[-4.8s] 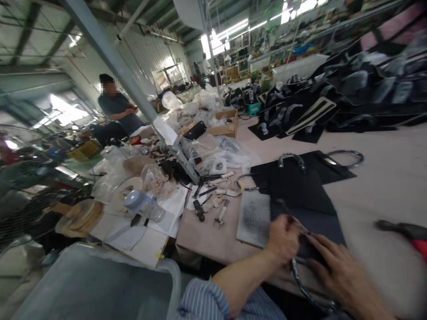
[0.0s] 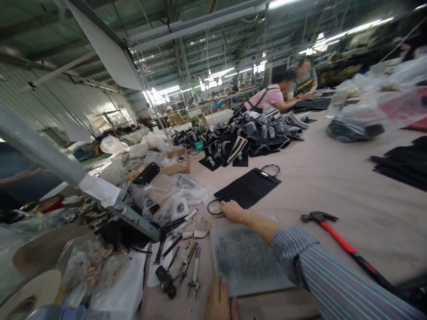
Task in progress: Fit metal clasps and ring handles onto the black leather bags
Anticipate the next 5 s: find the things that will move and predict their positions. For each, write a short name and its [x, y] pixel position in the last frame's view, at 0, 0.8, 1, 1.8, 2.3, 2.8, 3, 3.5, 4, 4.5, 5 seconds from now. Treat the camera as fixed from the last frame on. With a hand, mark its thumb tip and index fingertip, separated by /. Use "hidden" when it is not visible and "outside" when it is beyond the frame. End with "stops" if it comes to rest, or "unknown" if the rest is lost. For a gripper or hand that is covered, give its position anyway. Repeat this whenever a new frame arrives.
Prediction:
black leather bag panel with ring handles and metal clasp: [247, 188] [250, 239] [251, 239] [281, 176] [248, 223] [253, 224] [254, 226] [253, 228] [248, 227] [249, 227] [252, 224]
right hand: [225, 212]/[224, 211] [295, 304]/[291, 310] [304, 310]/[294, 315] [261, 4]/[274, 55] [244, 186]/[249, 186] [291, 275]/[288, 256] [292, 278]/[291, 258] [294, 275]/[289, 257] [292, 270]/[288, 255] [293, 269]/[287, 253] [297, 268]/[289, 247]

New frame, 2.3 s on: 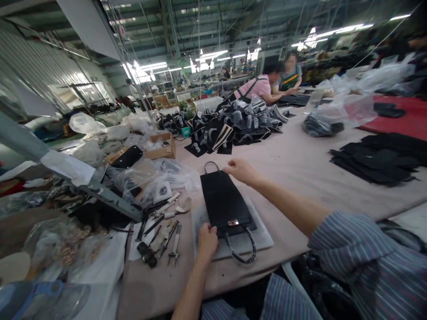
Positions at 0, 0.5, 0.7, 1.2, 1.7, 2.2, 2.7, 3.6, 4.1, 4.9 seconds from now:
black leather bag panel with ring handles and metal clasp: [225, 202] [229, 203] [230, 205] [229, 207] [225, 206] [226, 206] [228, 203] [233, 199] [225, 188] [224, 187]
left hand: [216, 227]/[217, 228] [215, 235]/[214, 235] [216, 239]/[211, 236] [165, 248]/[165, 247] [160, 249]/[161, 251] [184, 238]/[184, 237] [231, 240]/[232, 230] [222, 238]/[229, 232] [210, 178]/[209, 184] [214, 173]/[213, 181]
right hand: [223, 169]/[228, 170] [256, 241]/[255, 227] [256, 243]/[257, 228] [257, 241]/[255, 228] [256, 237]/[255, 227] [258, 237]/[255, 225] [261, 235]/[256, 221] [270, 236]/[261, 221] [268, 235]/[260, 222] [266, 236]/[260, 224]

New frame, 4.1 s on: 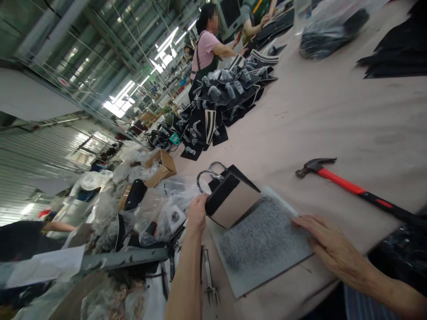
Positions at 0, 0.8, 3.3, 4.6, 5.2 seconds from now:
left hand: [207, 193]/[211, 198] [210, 184]/[215, 191] [211, 188]/[214, 192] [211, 189]/[217, 190] [215, 189]/[221, 194]

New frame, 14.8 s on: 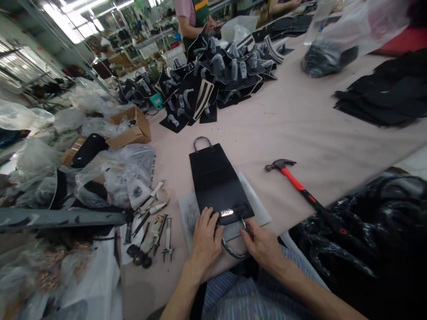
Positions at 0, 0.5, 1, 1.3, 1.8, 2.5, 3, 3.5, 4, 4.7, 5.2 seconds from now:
two-pronged metal punch: [168, 239] [168, 239] [168, 239] [167, 233] [168, 230] [206, 204] [217, 194] [220, 197] [222, 197] [226, 199] [231, 205]
left hand: [219, 226]/[219, 215] [218, 243]/[217, 228] [154, 263]/[158, 258] [166, 248]/[167, 249] [170, 245]/[167, 247] [216, 204]/[209, 205] [230, 197]/[223, 193] [234, 201]/[228, 197] [236, 201]/[230, 197] [237, 204]/[235, 199] [241, 208]/[243, 202]
right hand: [244, 229]/[243, 227] [245, 235]/[245, 230] [242, 238]/[247, 227] [243, 239]/[247, 229] [242, 236]/[245, 229] [248, 234]/[246, 219] [253, 214]/[251, 212] [254, 212]/[251, 212] [254, 213]/[251, 211] [266, 214]/[262, 211] [298, 216]/[293, 213]

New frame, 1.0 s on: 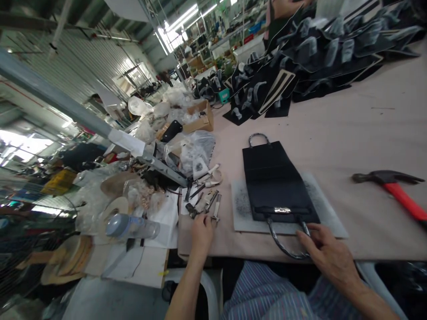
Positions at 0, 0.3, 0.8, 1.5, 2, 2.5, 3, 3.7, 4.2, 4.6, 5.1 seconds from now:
two-pronged metal punch: [216, 208] [217, 204] [217, 203] [263, 189] [276, 184] [279, 188] [281, 189] [286, 192] [292, 200] [286, 199] [280, 198]
left hand: [207, 218]/[209, 217] [217, 212]/[216, 214] [219, 213]/[216, 213] [279, 187]/[268, 189] [295, 189]/[286, 183] [299, 193]/[290, 189] [302, 195]/[293, 190] [302, 198]/[301, 193] [306, 204]/[311, 198] [306, 205]/[309, 201] [302, 203]/[299, 198]
right hand: [298, 234]/[306, 228] [300, 235]/[307, 230] [300, 231]/[304, 228] [308, 232]/[309, 219] [323, 215]/[318, 215] [324, 213]/[318, 214] [324, 214]/[318, 214] [344, 220]/[336, 219] [408, 239]/[396, 237] [383, 245]/[367, 239] [377, 245]/[364, 240]

